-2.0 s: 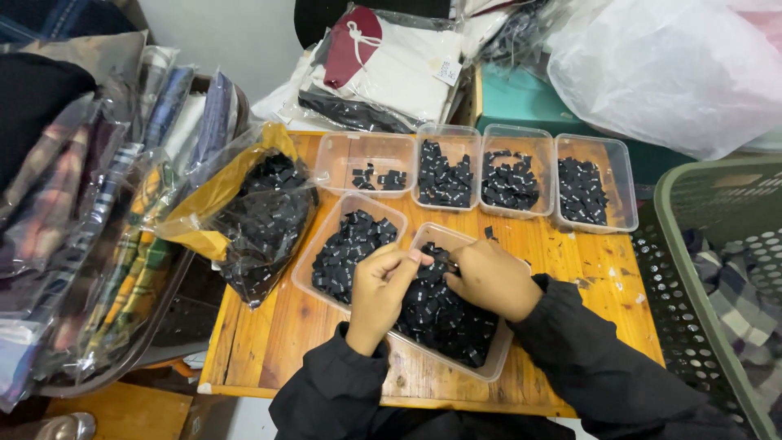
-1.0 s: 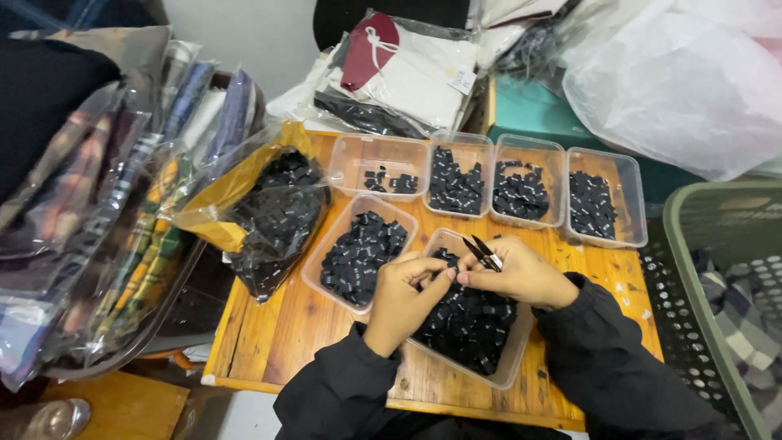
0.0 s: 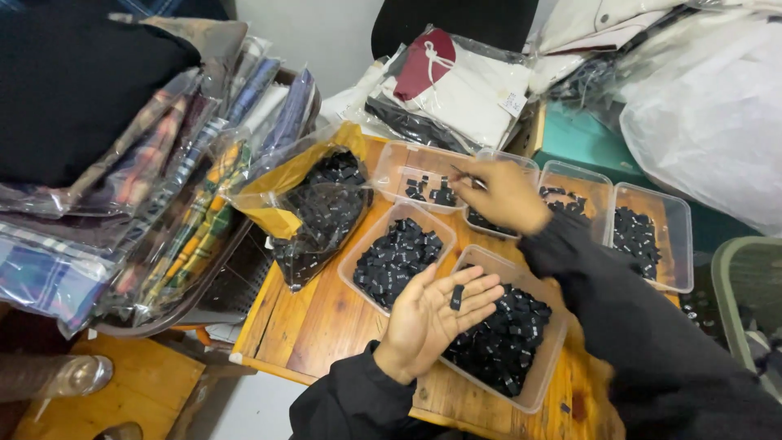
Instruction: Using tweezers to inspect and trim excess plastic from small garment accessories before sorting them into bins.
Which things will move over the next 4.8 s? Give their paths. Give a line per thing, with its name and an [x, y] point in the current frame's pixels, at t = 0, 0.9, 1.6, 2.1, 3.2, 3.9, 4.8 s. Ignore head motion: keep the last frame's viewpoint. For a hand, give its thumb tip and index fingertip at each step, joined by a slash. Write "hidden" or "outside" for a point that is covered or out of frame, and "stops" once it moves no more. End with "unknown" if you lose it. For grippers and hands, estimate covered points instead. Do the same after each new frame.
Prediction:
black thread snips: [473, 180] [537, 287] [523, 286] [504, 313] [515, 321] [514, 319] [514, 310]
black size label strip: [457, 297] [499, 300] [493, 304] stops
left hand: [433, 263]/[484, 269] [495, 310]/[505, 314] [495, 306]/[495, 300] [486, 301]/[491, 294] stops
right hand: [452, 184]/[450, 182] [506, 293]/[500, 301] [499, 294]/[497, 298] [503, 292]/[486, 316] [500, 289]/[508, 326] [500, 288]/[505, 326] [509, 280]/[507, 318]

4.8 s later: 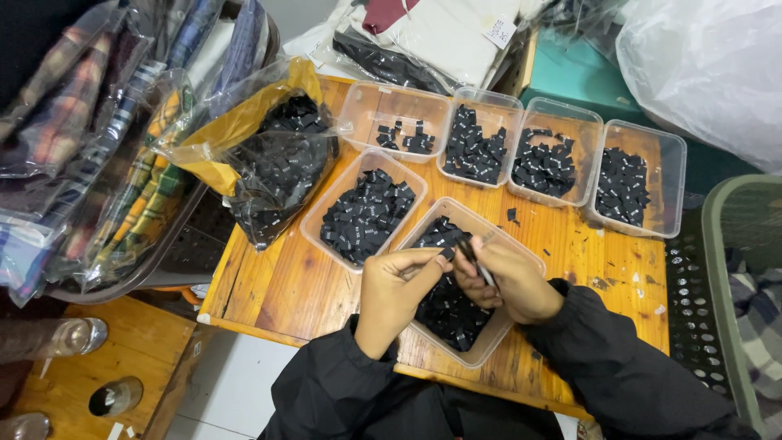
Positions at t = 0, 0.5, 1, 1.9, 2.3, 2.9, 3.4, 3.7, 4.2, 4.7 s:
black thread snips: [477, 263] [486, 244] [484, 245] [488, 244] [477, 256] [474, 261] stops
left hand: [446, 255]/[450, 248] [452, 263]/[459, 257] [453, 259]/[456, 254] [455, 265]/[449, 257] [455, 251]/[454, 245] [463, 241]/[465, 232] [459, 244]/[463, 237] [460, 241]/[462, 233] [459, 240]/[462, 236] [457, 242]/[458, 239]
right hand: [472, 231]/[469, 271] [455, 256]/[454, 249] [455, 254]/[450, 254] [461, 257]/[455, 253] [479, 236]/[456, 249] [472, 246]/[457, 271] [470, 242]/[465, 270] stops

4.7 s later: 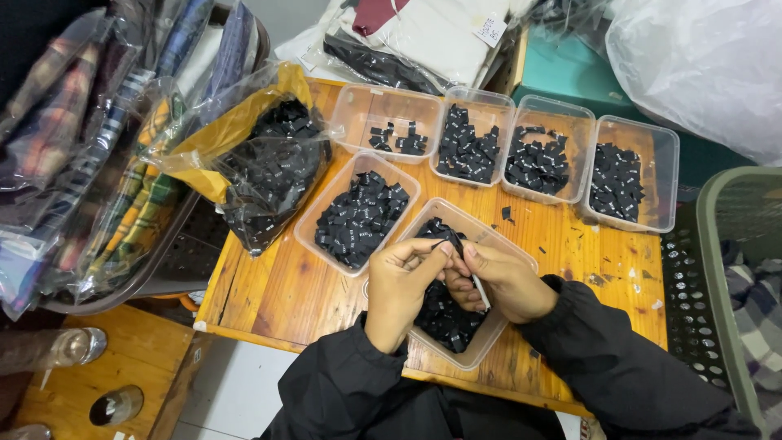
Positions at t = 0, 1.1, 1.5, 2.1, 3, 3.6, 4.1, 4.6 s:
black thread snips: [468, 264] [468, 264] [467, 264] [470, 261] [495, 229] [454, 142] [433, 124] [459, 255]
black size label strip: [446, 243] [445, 243] [445, 243] [444, 244] [451, 245] [434, 157] hidden hidden
left hand: [450, 242]/[451, 239] [448, 240]/[451, 238] [448, 243]/[450, 240] [446, 243]/[449, 239] [446, 258]/[443, 236] outside unknown
right hand: [464, 242]/[461, 271] [459, 239]/[461, 272] [461, 241]/[462, 273] [466, 239]/[465, 270] [465, 244]/[469, 241] [433, 157]/[435, 157] [409, 143]/[419, 135] [438, 263]/[432, 256]

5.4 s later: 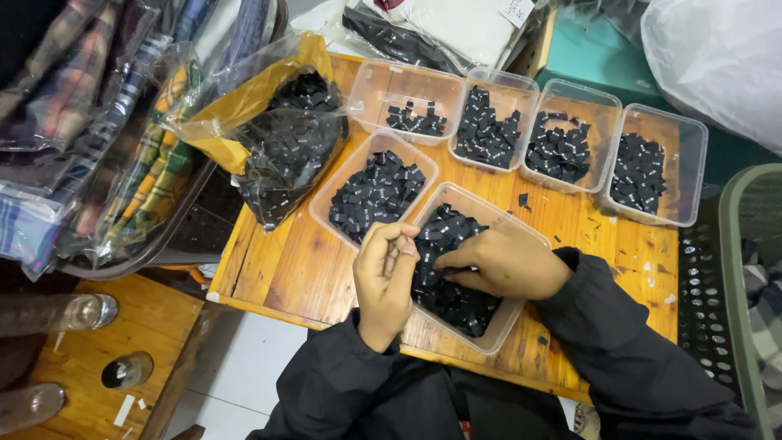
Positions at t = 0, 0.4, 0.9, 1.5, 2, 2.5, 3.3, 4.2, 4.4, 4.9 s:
black size label strip: hidden [449, 249] [456, 242] [459, 237] [461, 237] [459, 239] stops
left hand: [408, 244]/[418, 234] [425, 243]/[431, 228] [453, 248]/[462, 255] [458, 240]/[465, 235] [460, 240]/[464, 238] [458, 241]/[463, 241] [458, 242]/[463, 242] [459, 245]/[466, 245] [460, 245]/[467, 246] [464, 248]/[471, 247]
right hand: [452, 279]/[435, 269] [454, 255]/[455, 254] [465, 245]/[464, 244] [476, 226]/[470, 256] [474, 228]/[473, 261] [469, 231]/[474, 265] [470, 236]/[477, 267] stops

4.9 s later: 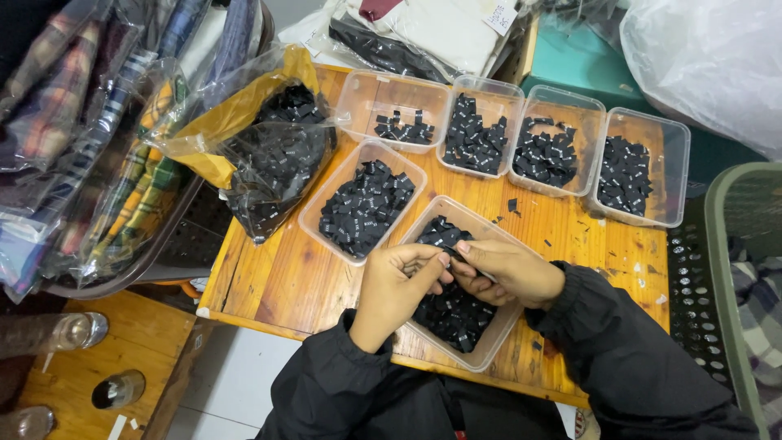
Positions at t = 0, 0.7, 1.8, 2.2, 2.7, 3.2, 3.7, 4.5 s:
black thread snips: [470, 264] [470, 266] [482, 224] [478, 224] [473, 231] [471, 242] [483, 234] [480, 235]
left hand: [450, 255]/[457, 254] [450, 256]/[456, 255] [447, 256]/[448, 254] [451, 259]/[452, 247] [440, 253]/[445, 251] [439, 259]/[445, 259] [447, 251]/[454, 244] [464, 268]/[455, 259]
right hand: [455, 244]/[466, 276] [456, 245]/[468, 277] [462, 237]/[459, 240] [464, 235]/[467, 240] [460, 246]/[464, 249] [460, 266]/[458, 265] [456, 256]/[453, 251] [454, 253]/[449, 250]

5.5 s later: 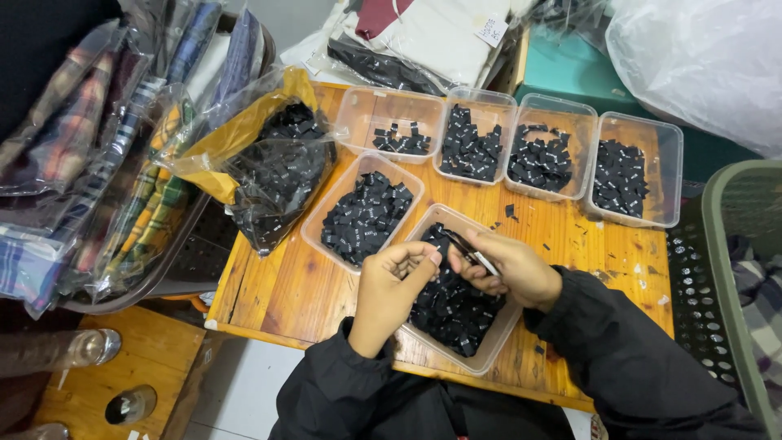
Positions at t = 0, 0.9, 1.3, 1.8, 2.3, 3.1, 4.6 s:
black thread snips: [467, 249] [466, 264] [465, 265] [465, 266] [467, 265] [467, 265] [474, 234]
right hand: [464, 229]/[452, 268] [451, 243]/[462, 279] [450, 244]/[465, 278] [451, 245]/[467, 279] [451, 243]/[466, 279] [453, 242]/[468, 279] [455, 238]/[461, 254]

